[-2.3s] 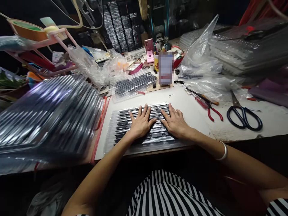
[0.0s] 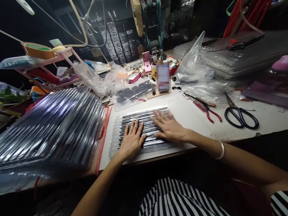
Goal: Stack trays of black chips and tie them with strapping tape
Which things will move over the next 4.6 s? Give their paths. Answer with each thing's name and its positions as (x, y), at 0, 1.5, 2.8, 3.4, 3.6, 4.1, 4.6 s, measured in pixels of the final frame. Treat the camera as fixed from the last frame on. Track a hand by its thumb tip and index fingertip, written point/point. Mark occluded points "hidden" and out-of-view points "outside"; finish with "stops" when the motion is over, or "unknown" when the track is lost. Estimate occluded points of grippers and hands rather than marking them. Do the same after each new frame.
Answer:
left hand: (145, 136)/(143, 124) (165, 129)/(159, 115) (129, 132)/(126, 124) (126, 141)/(124, 129) (124, 139)/(123, 128) (125, 138)/(123, 127) (139, 137)/(137, 125)
right hand: (155, 133)/(152, 118) (177, 123)/(171, 115) (152, 135)/(148, 121) (152, 139)/(145, 128) (154, 138)/(148, 128) (157, 126)/(153, 123) (165, 142)/(161, 125)

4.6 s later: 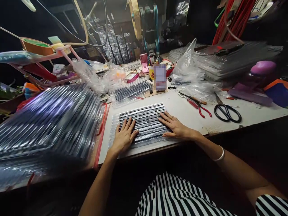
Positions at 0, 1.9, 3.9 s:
clear tray of black chips: (47, 117) (29, 119) (136, 123)
empty clear ribbed plastic tray: (47, 116) (31, 117) (135, 120)
left hand: (138, 130)/(135, 120) (51, 144)/(34, 131) (90, 131)/(92, 124)
right hand: (162, 135)/(158, 119) (161, 133)/(152, 126) (171, 111)/(168, 104)

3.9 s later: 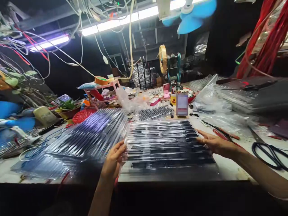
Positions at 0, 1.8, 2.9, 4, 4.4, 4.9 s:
clear tray of black chips: (162, 144) (170, 146) (171, 145) (169, 154) (168, 156) (178, 144)
empty clear ribbed plastic tray: (161, 142) hidden (122, 115) stops
right hand: (197, 139)/(193, 131) (207, 129)/(202, 125) (205, 147)/(201, 142) (199, 147)/(197, 145) (199, 146)/(195, 144) (210, 147)/(205, 143)

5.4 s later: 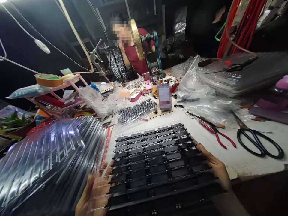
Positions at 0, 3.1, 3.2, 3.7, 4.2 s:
clear tray of black chips: (158, 168) (152, 164) (152, 167) (155, 165) (155, 161)
left hand: (94, 172)/(106, 160) (109, 160)/(116, 149) (110, 163)/(114, 150) stops

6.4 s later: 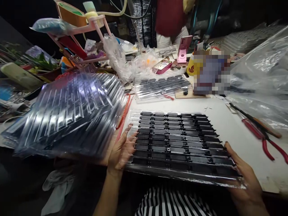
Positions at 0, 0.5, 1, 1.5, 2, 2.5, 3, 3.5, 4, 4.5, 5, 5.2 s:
clear tray of black chips: (176, 142) (173, 140) (177, 140) (178, 140) (182, 139) (179, 139) (179, 136) (178, 134) (178, 132) (176, 133) (181, 133) (181, 131)
left hand: (128, 134)/(133, 123) (127, 132)/(132, 123) (127, 132)/(130, 122) (130, 135)/(132, 124) (134, 135)/(135, 124) (132, 135)/(137, 127) (135, 141)/(133, 125) (125, 140)/(128, 126) (129, 150)/(127, 127) (125, 149)/(125, 130) (130, 149)/(131, 127) (130, 142)/(131, 127)
right hand: (221, 145)/(222, 141) (222, 143)/(212, 135) (223, 147)/(220, 137) (228, 147)/(223, 137) (234, 150)/(228, 145) (242, 152)/(233, 143) (229, 149)/(220, 139) (230, 147)/(223, 137) (231, 147)/(224, 136) (233, 148)/(226, 135) (231, 149)/(225, 139) (230, 148)/(224, 137)

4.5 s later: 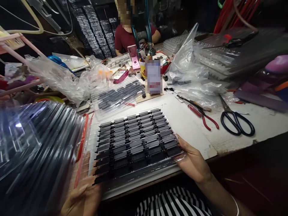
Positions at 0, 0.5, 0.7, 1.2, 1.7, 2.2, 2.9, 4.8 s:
left hand: (81, 187)/(82, 163) (85, 186)/(87, 156) (83, 178)/(87, 156) (88, 183)/(83, 158) (88, 180)/(89, 158) (86, 174)/(94, 160) (82, 174)/(90, 158) (93, 177)/(95, 159)
right hand: (178, 138)/(172, 128) (178, 139)/(172, 132) (177, 138)/(171, 131) (176, 137)/(169, 130) (182, 140)/(172, 135) (177, 142)/(172, 133) (177, 141)/(170, 137) (186, 150)/(181, 141)

